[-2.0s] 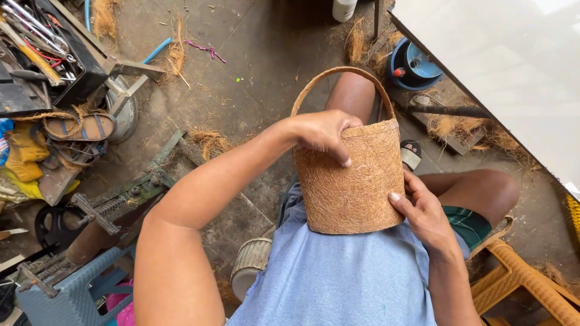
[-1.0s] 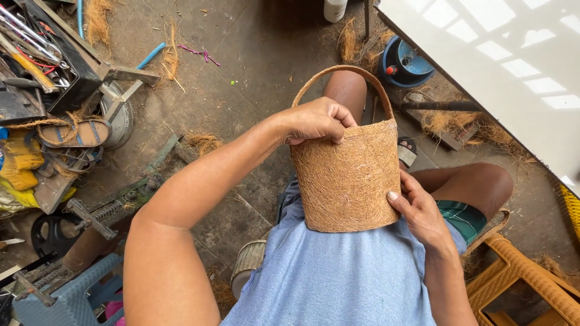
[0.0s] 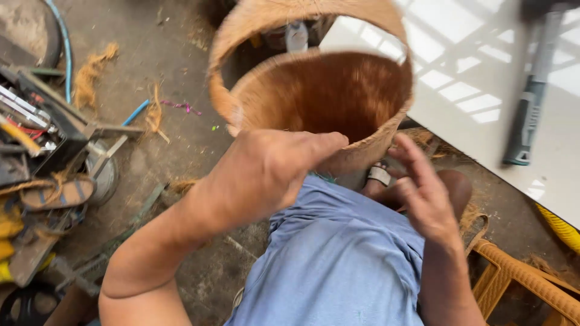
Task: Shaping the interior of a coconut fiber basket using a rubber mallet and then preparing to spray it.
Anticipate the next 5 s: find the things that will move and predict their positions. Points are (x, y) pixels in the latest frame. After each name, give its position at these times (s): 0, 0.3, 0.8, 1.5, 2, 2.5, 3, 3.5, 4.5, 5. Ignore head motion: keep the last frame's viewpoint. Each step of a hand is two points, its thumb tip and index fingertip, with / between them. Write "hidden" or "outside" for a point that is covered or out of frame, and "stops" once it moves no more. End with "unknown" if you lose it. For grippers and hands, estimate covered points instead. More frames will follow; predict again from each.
coconut fiber basket: (319, 100) (467, 28) (439, 20) (460, 29) (477, 26) outside outside (476, 18) (468, 36) (474, 42)
black rubber mallet: (536, 77) (536, 77) (536, 77) (577, 183) (507, 225) (508, 85) (505, 76) (509, 73) (473, 43) (481, 47)
left hand: (310, 155)/(346, 139) (411, 115)/(441, 97) (364, 121)/(377, 100) (406, 66)/(440, 9) (430, 59)/(448, 1) (460, 9)/outside (411, 63)/outside (398, 32)/outside (410, 20)/outside (412, 24)/(404, 2)
right hand: (401, 180)/(400, 136) (543, 99)/(554, 59) (501, 130)/(553, 106) (517, 254)/(562, 227) (464, 282)/(495, 262) (460, 148)/(497, 117) (463, 138)/(491, 107) (468, 127)/(486, 115) (445, 76)/(479, 50) (451, 79)/(481, 57)

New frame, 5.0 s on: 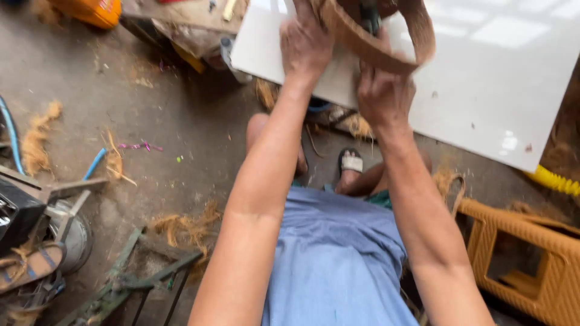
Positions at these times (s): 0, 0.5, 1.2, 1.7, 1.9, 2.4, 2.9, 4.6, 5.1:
coconut fiber basket: (372, 14) (368, 20) (364, 14) (365, 9) (363, 11) (347, 10) (379, 20) hidden (423, 27)
black rubber mallet: (369, 16) (375, 28) (381, 60) (384, 59) (384, 69) (369, 151) (483, 146) (412, 70) (412, 71)
left hand: (314, 11)/outside (317, 5)/outside (313, 5)/outside (322, 7)/outside (316, 3)/outside outside (326, 11)/outside unknown
right hand: (363, 54)/(381, 26) (373, 88)/(389, 74) (379, 142)/(400, 116) (388, 145)/(406, 120) (389, 147)/(407, 122) (395, 221)/(411, 190) (465, 241)/(460, 213) (425, 136)/(442, 99) (424, 131)/(436, 95)

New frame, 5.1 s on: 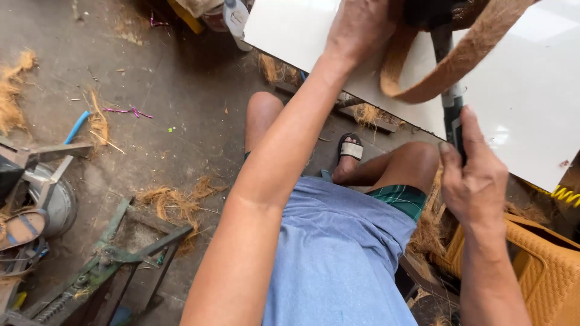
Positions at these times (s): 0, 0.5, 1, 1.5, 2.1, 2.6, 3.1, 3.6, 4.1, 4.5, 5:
coconut fiber basket: (462, 20) (464, 7) outside outside outside (532, 3) (537, 25) (516, 34) (524, 40) (524, 38) (508, 49)
black rubber mallet: (449, 77) (474, 91) (512, 82) (554, 79) (550, 111) hidden outside outside outside outside outside
right hand: (449, 145)/(471, 109) (446, 148)/(471, 108) (447, 148)/(474, 114) (447, 146)/(475, 110) (459, 151)/(474, 115) (488, 194)/(509, 129) (443, 219)/(498, 173) (443, 171)/(487, 146) (452, 177)/(494, 146) (456, 175)/(497, 140) (453, 173)/(493, 141)

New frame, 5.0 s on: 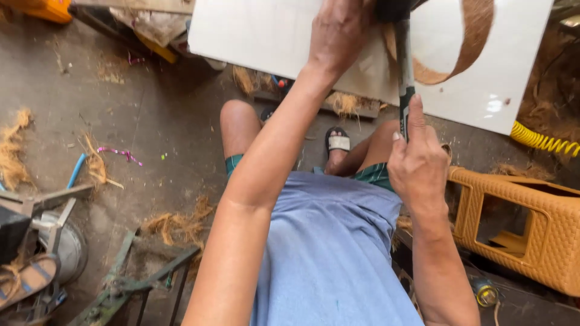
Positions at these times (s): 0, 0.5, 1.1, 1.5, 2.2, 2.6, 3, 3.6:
coconut fiber basket: (430, 14) (411, 7) outside outside outside outside outside outside
black rubber mallet: (405, 63) (412, 44) (368, 133) (455, 162) (448, 55) stops
left hand: (348, 12)/outside (352, 7)/outside outside outside (318, 94)/(315, 84) (342, 9)/outside outside outside
right hand: (404, 133)/(425, 94) (396, 117)/(426, 79) (379, 214)/(388, 164) (455, 243)/(451, 197) (422, 96)/(461, 60) outside outside outside

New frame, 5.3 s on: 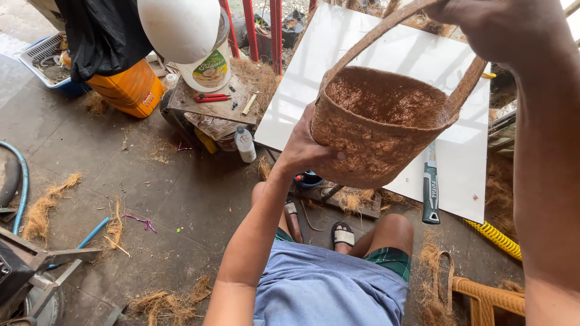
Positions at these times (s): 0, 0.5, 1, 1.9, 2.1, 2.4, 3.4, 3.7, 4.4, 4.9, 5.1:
coconut fiber basket: (381, 127) (388, 113) (376, 109) (427, 7) (473, 2) (474, 29) (407, 41) stops
yellow coiled air hose: (494, 235) (494, 235) (494, 235) (494, 235) (494, 235) (494, 235) (494, 235) (494, 235) (494, 235) (566, 52) (568, 34)
left hand: (343, 152)/(332, 108) (318, 153)/(315, 104) (319, 156)/(309, 113) (400, 58)/(367, 29) (420, 17)/(383, 9) (436, 55)/(417, 20) (375, 85)/(354, 42) (363, 105)/(324, 73) (444, 138)/(409, 135) outside outside

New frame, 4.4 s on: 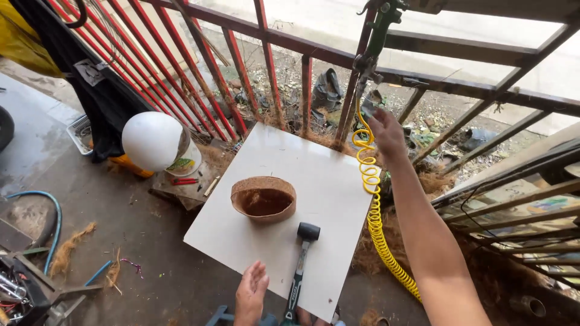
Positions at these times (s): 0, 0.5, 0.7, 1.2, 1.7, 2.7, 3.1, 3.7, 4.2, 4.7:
green spray gun with metal cup: (382, 23) (382, 23) (380, 1) (370, 12) (363, 15) (367, 16) (362, 20) (362, 17) (408, 74) outside
yellow coiled air hose: (376, 226) (375, 208) (385, 186) (387, 171) (380, 166) (403, 240) (457, 287) (457, 310) (495, 318) (578, 286)
left hand: (264, 276)/(257, 264) (367, 113)/(354, 91) (390, 57)/(361, 46) (386, 50)/(374, 48) (381, 51)/(373, 51) (372, 45)/(355, 34) (362, 53)/(347, 27) (364, 39)/(351, 32) (415, 85)/(403, 85) outside
right hand: (370, 120)/(373, 114) (357, 98)/(357, 96) (363, 92)/(358, 82) (369, 97)/(363, 87) (367, 103)/(359, 94) (409, 197)/(400, 193) (509, 242)/(502, 232) (558, 297)/(555, 285) outside outside

